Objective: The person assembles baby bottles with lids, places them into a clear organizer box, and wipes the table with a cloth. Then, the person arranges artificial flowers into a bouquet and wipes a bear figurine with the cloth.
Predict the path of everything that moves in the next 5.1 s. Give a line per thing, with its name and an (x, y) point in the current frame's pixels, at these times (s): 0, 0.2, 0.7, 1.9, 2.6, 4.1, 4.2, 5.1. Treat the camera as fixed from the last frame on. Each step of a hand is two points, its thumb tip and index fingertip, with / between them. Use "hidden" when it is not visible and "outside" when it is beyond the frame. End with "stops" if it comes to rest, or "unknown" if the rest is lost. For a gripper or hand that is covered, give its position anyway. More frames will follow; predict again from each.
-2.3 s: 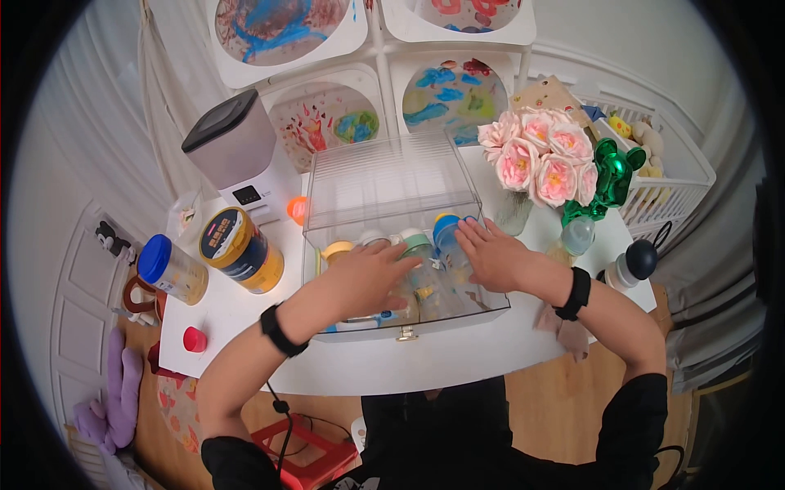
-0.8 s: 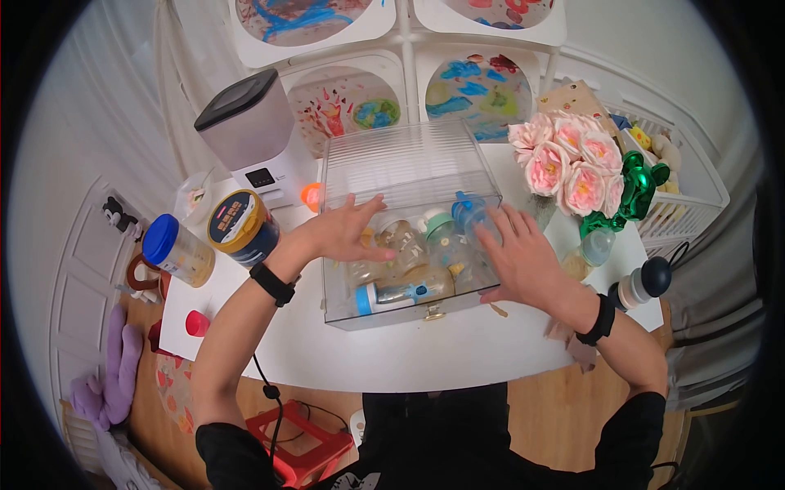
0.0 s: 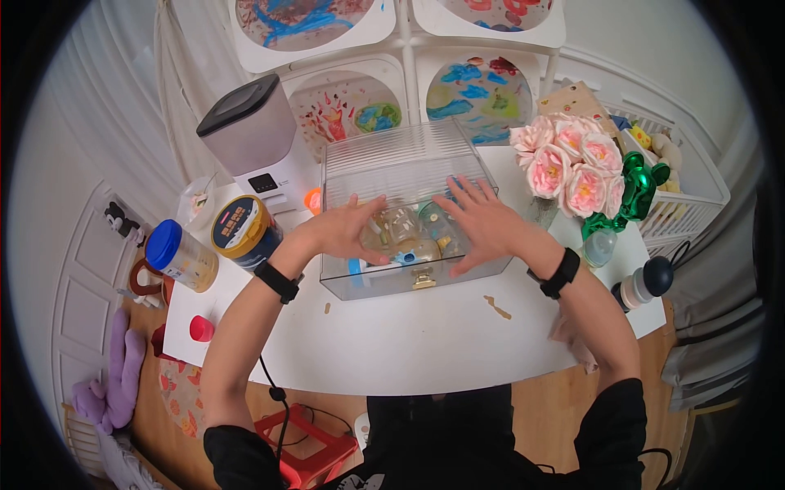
clear organizer drawer with gold handle: (412, 241) (412, 239) (408, 206) stops
pale pink cloth: (569, 336) (569, 336) (569, 336) (577, 321) (337, 383) (273, 323) (272, 317) (599, 343)
left hand: (385, 267)/(382, 201) (386, 271)/(380, 201) (375, 237)/(378, 206) (375, 394)/(367, 350) (324, 409)/(299, 379) (279, 351)/(269, 327) (277, 341)/(265, 325) (483, 368)/(489, 330)
right hand: (455, 270)/(443, 193) (459, 269)/(441, 197) (446, 234)/(442, 200) (545, 347)/(549, 324) (341, 396)/(340, 397) (489, 335)/(488, 312) (487, 336)/(486, 310) (606, 376)/(598, 361)

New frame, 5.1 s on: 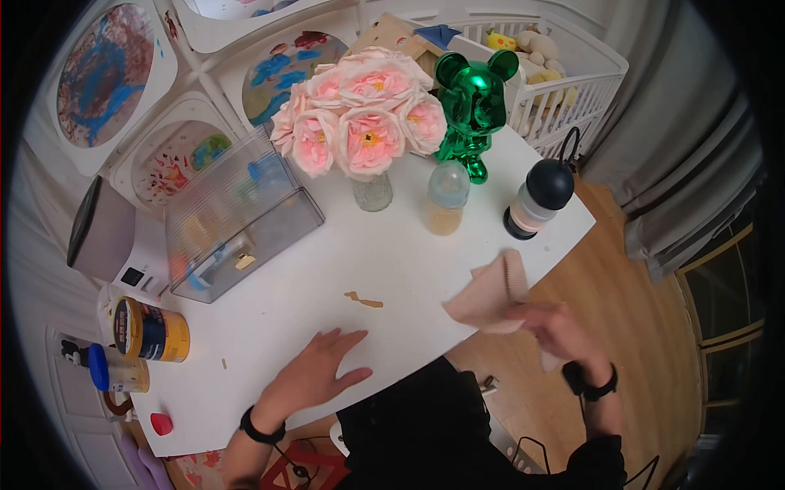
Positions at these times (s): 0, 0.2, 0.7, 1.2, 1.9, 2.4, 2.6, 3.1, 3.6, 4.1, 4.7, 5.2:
pale pink cloth: (494, 300) (597, 250) (551, 258) (477, 269) (605, 251) (513, 268) (550, 270) (286, 376) (191, 420) (235, 396) (307, 319) (307, 319)
baby bottle with pale green cap: (445, 198) (445, 198) (486, 190) stops
bottle with dark cap and loop: (537, 200) (537, 200) (528, 188) (531, 181) stops
bunch of pink artificial roses: (359, 114) (359, 114) (359, 114) (359, 114) (359, 114) (359, 114) (359, 114) (359, 114) (359, 114) (359, 114) (359, 114) (385, 104)
left hand: (365, 375)/(357, 331) (418, 277)/(399, 238) (496, 215)/(471, 182) (438, 293)/(431, 240) (346, 434)/(327, 387) (374, 424)/(359, 380) (367, 430)/(350, 385) (381, 404)/(342, 365) (216, 430)/(205, 414) (275, 382)/(255, 349) (329, 408)/(299, 372) (338, 408)/(307, 372)
right hand: (531, 324)/(512, 312) (624, 248)/(621, 234) (520, 221)/(540, 193) (465, 308)/(462, 289) (603, 254)/(605, 244) (531, 305)/(520, 280) (547, 298)/(544, 272) (355, 387)/(339, 358) (388, 339)/(373, 325) (338, 392)/(326, 344) (402, 224)/(415, 172) (382, 151)/(384, 131)

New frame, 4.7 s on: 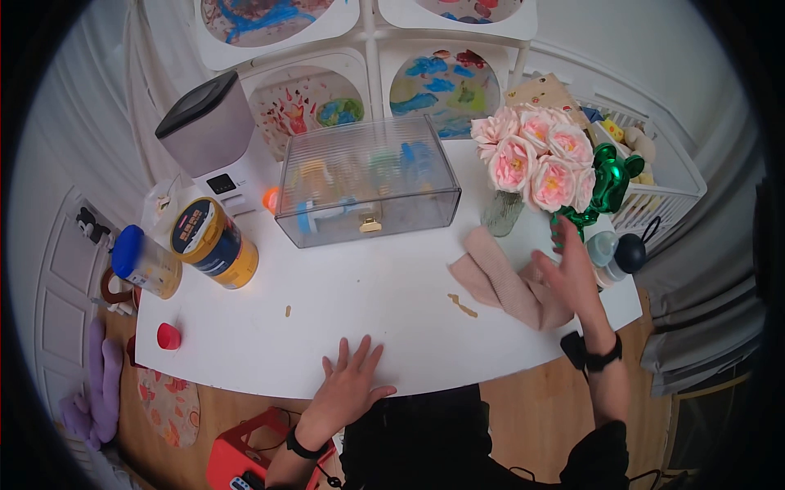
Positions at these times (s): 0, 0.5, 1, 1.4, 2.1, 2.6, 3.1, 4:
bunch of pink artificial roses: (536, 154) (536, 153) (546, 116) (554, 110) (391, 284) (382, 291) (363, 277) (357, 284)
left hand: (395, 391)/(377, 348) (398, 394)/(382, 351) (399, 394)/(382, 350) (399, 394)/(379, 348) (407, 361)/(378, 328) (403, 363)/(388, 358) (392, 341)/(394, 340) (379, 351)/(355, 332)
right hand: (537, 255)/(557, 220) (515, 189)/(521, 173) (524, 155)/(529, 136) (510, 165)/(513, 146) (389, 338)/(381, 306) (379, 356)/(371, 341) (386, 336)/(385, 335) (376, 337)/(381, 331)

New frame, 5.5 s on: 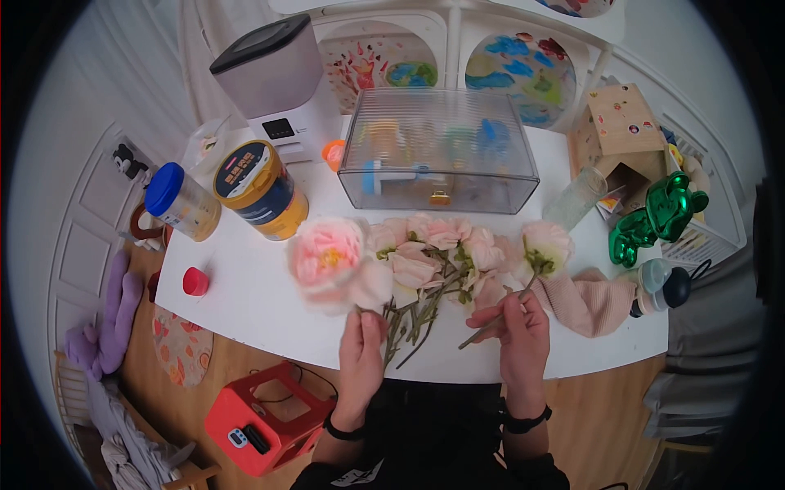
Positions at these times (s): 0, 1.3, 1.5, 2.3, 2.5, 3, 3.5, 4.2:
clear glass vase: (574, 201) (574, 201) (574, 201) (552, 308) (526, 331) (515, 314) (522, 316) (508, 327)
pink artificial rose: (334, 263) (449, 296) (405, 251) (311, 244) (317, 241) (272, 209) (446, 202) (519, 233)
pink artificial rose: (543, 251) (525, 305) (479, 261) (360, 252) stops
left hand: (361, 311)/(380, 309) (457, 355)/(468, 346) (430, 326)/(444, 319) (322, 300)/(330, 295) (322, 294)/(329, 292) (313, 274)/(332, 274) (516, 292)/(514, 285) (524, 310)/(520, 289)
right hand: (511, 299)/(500, 299) (538, 325)/(545, 298) (598, 203)/(626, 172) (563, 326)/(580, 267) (537, 351)/(550, 301) (518, 340)/(527, 291) (513, 340)/(528, 291) (533, 296)/(537, 276)

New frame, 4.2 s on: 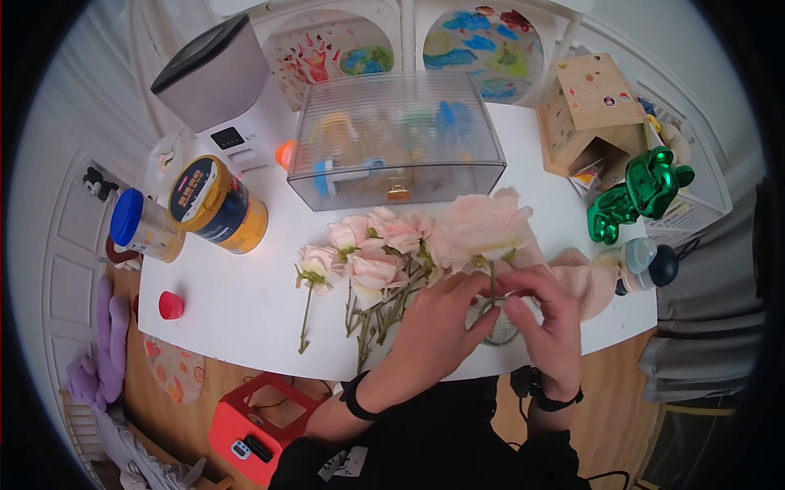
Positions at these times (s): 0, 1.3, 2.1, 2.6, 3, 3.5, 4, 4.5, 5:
pink artificial rose: (483, 230) (532, 250) (521, 268) (522, 266) (527, 279) (525, 290) (530, 289) (533, 291) (536, 293)
pink artificial rose: (318, 267) (209, 247) (378, 285) (433, 271) (450, 272) (453, 280) (454, 287) (458, 286) (466, 284)
pink artificial rose: (350, 234) (350, 234) (350, 234) (350, 234) (350, 234) (350, 234) (350, 234) (340, 233) (305, 225)
left hand: (495, 313)/(489, 291) (291, 323)/(279, 317) (476, 319)/(468, 298) (478, 310)/(473, 288) (481, 316)/(480, 276) (485, 319)/(487, 282) (359, 304)/(347, 284) (337, 298)/(333, 298) (272, 279)/(277, 253)
right hand: (503, 299)/(506, 278) (501, 293)/(488, 298) (485, 301)/(474, 292) (492, 304)/(475, 301) (482, 313)/(476, 293) (474, 325)/(479, 285) (476, 328)/(476, 299) (480, 326)/(480, 302) (482, 323)/(482, 302)

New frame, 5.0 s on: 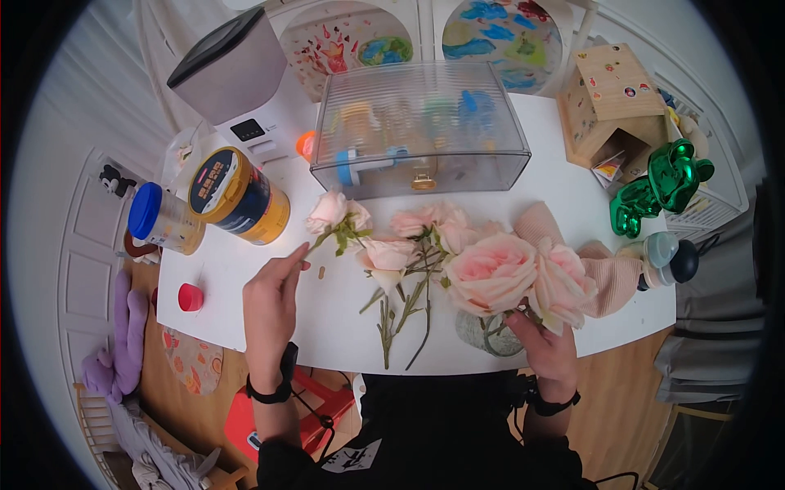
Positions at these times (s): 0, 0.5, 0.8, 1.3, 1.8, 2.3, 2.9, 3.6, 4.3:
pink artificial rose: (562, 285) (564, 284) (564, 285) (575, 288) (572, 292) (566, 294) (562, 300) (566, 298) (559, 309)
pink artificial rose: (492, 274) (492, 274) (493, 272) (518, 254) (522, 252) (516, 255) (518, 253) (516, 258) (523, 254)
pink artificial rose: (329, 214) (297, 227) (333, 185) (325, 209) (331, 258) (372, 270) (433, 263) (465, 294) (474, 280)
left hand: (295, 269)/(300, 243) (256, 288)/(267, 254) (255, 280)/(280, 258) (452, 316)/(449, 308) (483, 315)/(478, 301) (488, 304)/(478, 278) (489, 307)/(489, 283) (464, 320)/(473, 267) (471, 312)/(480, 249)
right hand: (507, 315)/(507, 293) (507, 315)/(509, 295) (510, 314)/(509, 299) (517, 307)/(514, 274) (513, 304)/(504, 290) (510, 309)/(505, 294) (505, 314)/(509, 291) (494, 323)/(499, 292) (480, 321)/(488, 285)

